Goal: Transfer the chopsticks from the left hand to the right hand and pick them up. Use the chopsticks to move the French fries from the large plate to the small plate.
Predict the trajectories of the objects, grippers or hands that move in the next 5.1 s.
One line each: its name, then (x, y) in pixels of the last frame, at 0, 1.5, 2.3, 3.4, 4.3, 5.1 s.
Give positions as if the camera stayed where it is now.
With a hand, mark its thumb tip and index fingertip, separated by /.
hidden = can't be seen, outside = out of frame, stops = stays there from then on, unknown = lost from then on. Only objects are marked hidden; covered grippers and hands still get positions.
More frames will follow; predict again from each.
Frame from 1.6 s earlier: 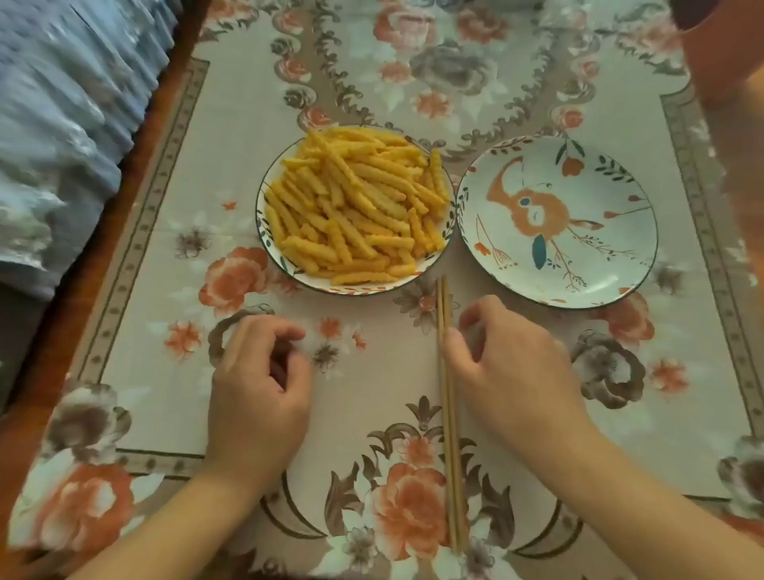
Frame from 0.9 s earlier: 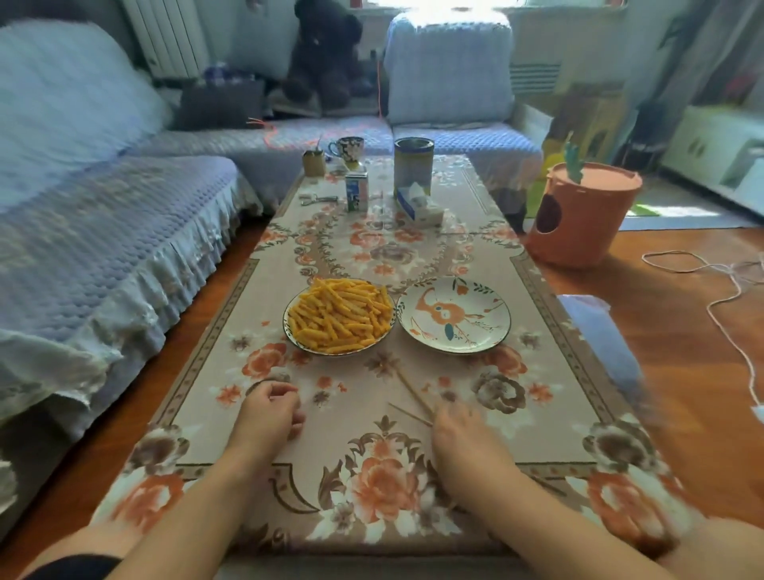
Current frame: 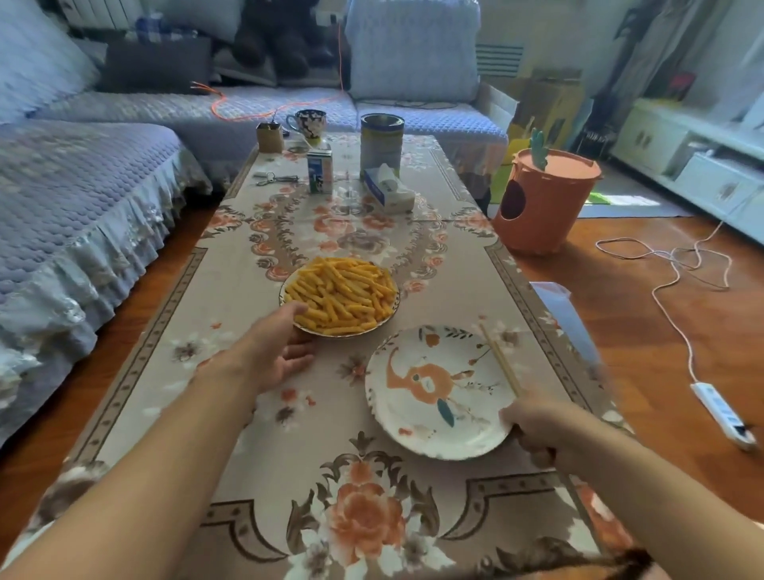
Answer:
pair of wooden chopsticks: (509, 375) (447, 300) (416, 285) (458, 299) (437, 315) (393, 278)
white plate with orange animal design: (442, 391) (396, 414) (378, 406) stops
left hand: (309, 304)/(313, 317) (317, 390)/(326, 402) (305, 361)/(316, 380) (263, 373)/(258, 365) stops
right hand: (516, 423)/(507, 421) (452, 275)/(430, 287) (404, 262)/(399, 275) (436, 277)/(427, 293) (417, 289)/(411, 310) (383, 251)/(378, 272)

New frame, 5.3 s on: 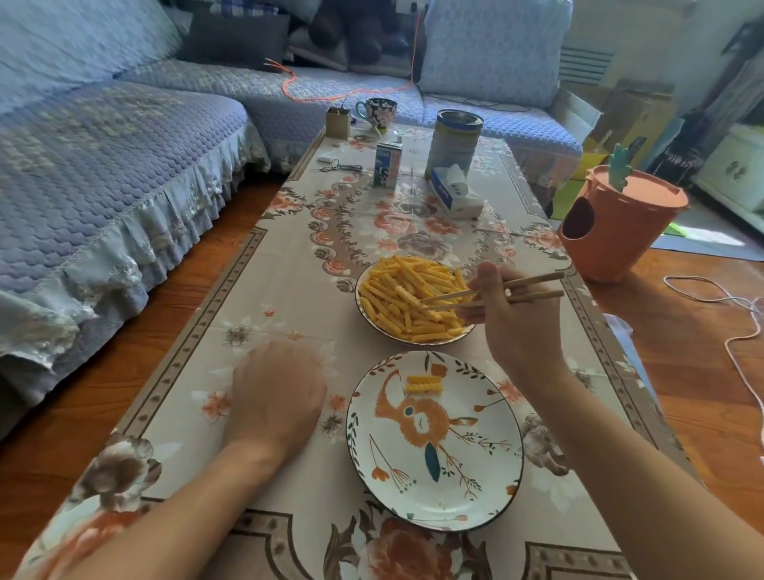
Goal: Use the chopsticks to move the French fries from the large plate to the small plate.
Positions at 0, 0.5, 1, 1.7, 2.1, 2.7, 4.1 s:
pair of wooden chopsticks: (492, 297) (535, 378) (534, 319) (542, 374) (543, 373) (471, 293) (469, 285)
right hand: (484, 260)/(470, 282) (513, 348)/(505, 370) (530, 287)/(512, 303) (525, 339)/(505, 365) (511, 348)/(510, 360) (466, 258)/(451, 285) (459, 250)/(445, 269)

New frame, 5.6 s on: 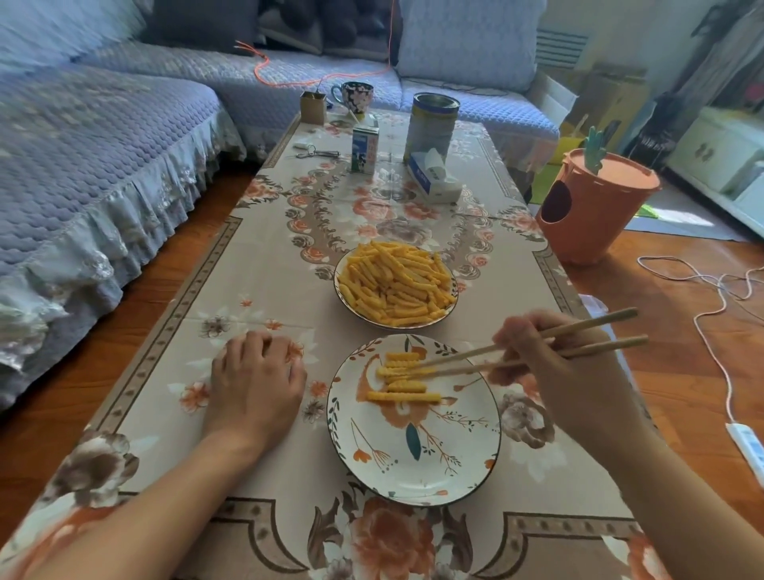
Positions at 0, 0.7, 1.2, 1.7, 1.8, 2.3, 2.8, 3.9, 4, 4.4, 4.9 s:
pair of wooden chopsticks: (523, 352) (457, 235) (515, 378) (531, 337) (503, 294) (475, 249) (534, 392) (482, 275) (483, 275) (481, 276) (537, 410)
right hand: (506, 315)/(494, 336) (457, 202)/(442, 224) (494, 341)/(489, 367) (503, 301)/(491, 322) (490, 260)/(472, 278) (475, 214)/(459, 240) (507, 360)/(504, 383) (472, 247)/(461, 263) (471, 249)/(461, 267) (468, 249)/(462, 270) (537, 370)/(512, 396)

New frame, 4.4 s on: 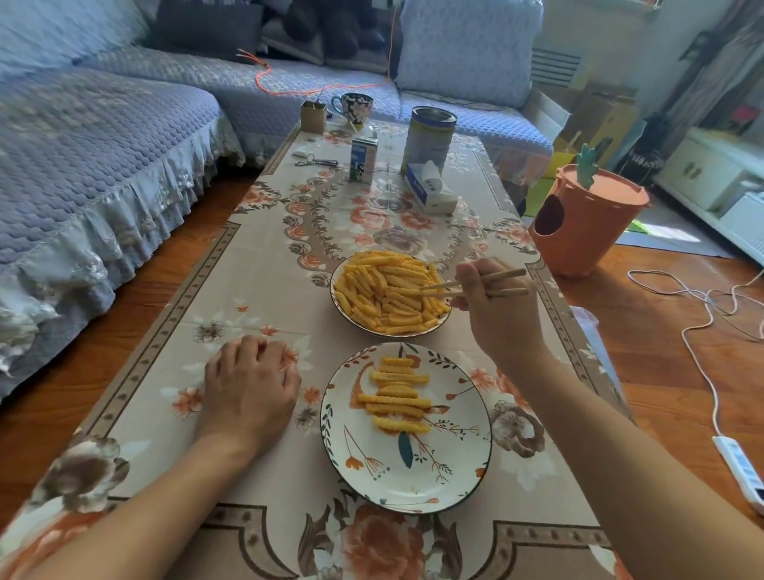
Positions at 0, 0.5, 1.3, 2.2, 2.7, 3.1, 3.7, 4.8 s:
pair of wooden chopsticks: (475, 287) (528, 419) (535, 412) (494, 276) (518, 407) (524, 399) (480, 279) (490, 420)
crinkle-cut French fry: hidden (395, 446) (397, 432) stops
right hand: (463, 260)/(457, 281) (528, 380)/(503, 405) (503, 381)/(499, 402) (487, 242)/(474, 268) (482, 383)/(484, 401) (496, 364)/(497, 388) (480, 241)/(467, 266) (443, 397)/(457, 421)

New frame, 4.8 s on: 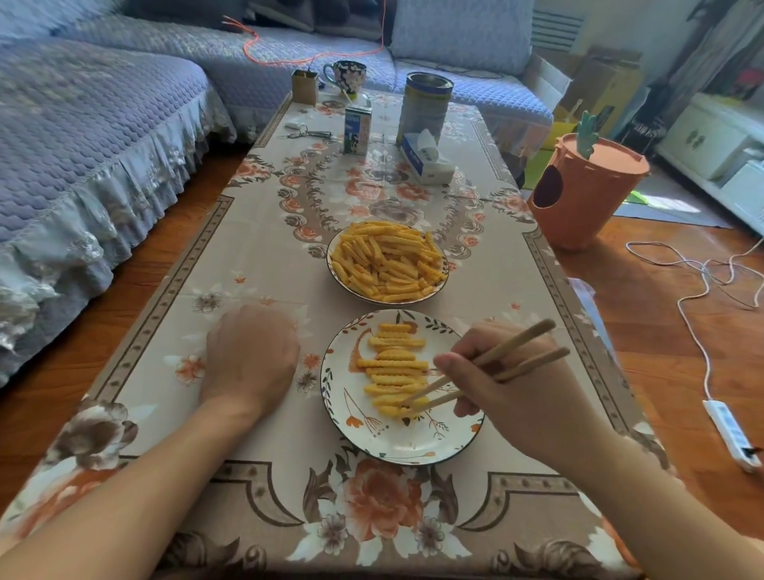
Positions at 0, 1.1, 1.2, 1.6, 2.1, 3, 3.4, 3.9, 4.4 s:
pair of wooden chopsticks: (482, 373) (496, 237) (501, 245) (480, 286) (481, 246) (498, 334) (515, 410) (540, 298) (460, 252)
crinkle-cut French fry: hidden hidden hidden hidden hidden (393, 397) (401, 422) stops
right hand: (438, 353)/(451, 375) (490, 204)/(477, 228) (495, 208)/(478, 236) (464, 260)/(454, 280) (473, 218)/(461, 235) (484, 292)/(472, 329) (467, 382)/(471, 402) (512, 266)/(501, 285) (444, 224)/(439, 246)

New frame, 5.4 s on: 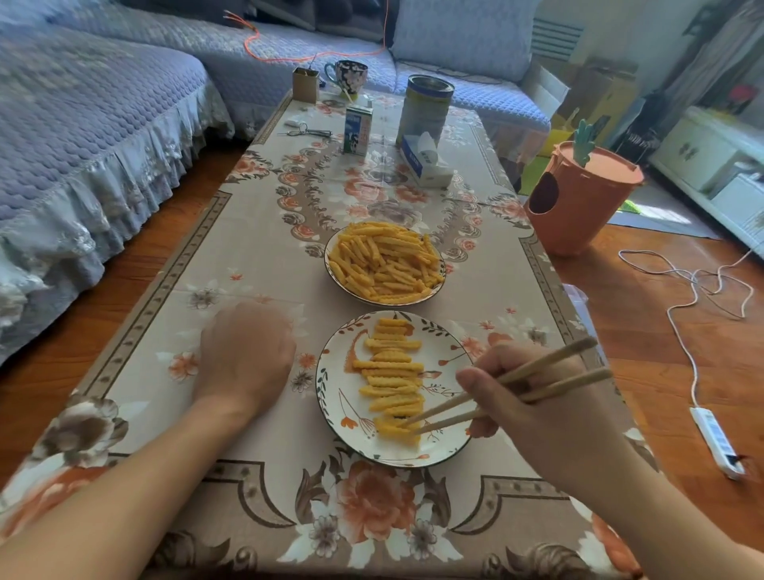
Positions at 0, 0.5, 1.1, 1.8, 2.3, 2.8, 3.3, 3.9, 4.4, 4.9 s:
pair of wooden chopsticks: (504, 393) (524, 359) (464, 243) (483, 241) (529, 373) (525, 353) (464, 249) (507, 362) (530, 269) (474, 242)
crinkle-cut French fry: hidden hidden (398, 300) (401, 307) (398, 440) stops
right hand: (458, 369)/(468, 393) (489, 335)/(485, 354) (454, 203)/(450, 240) (488, 191)/(470, 237) (512, 330)/(504, 365) (520, 305)/(503, 343) (445, 224)/(440, 248) (486, 313)/(484, 358) (527, 233)/(506, 259) (469, 210)/(457, 238)

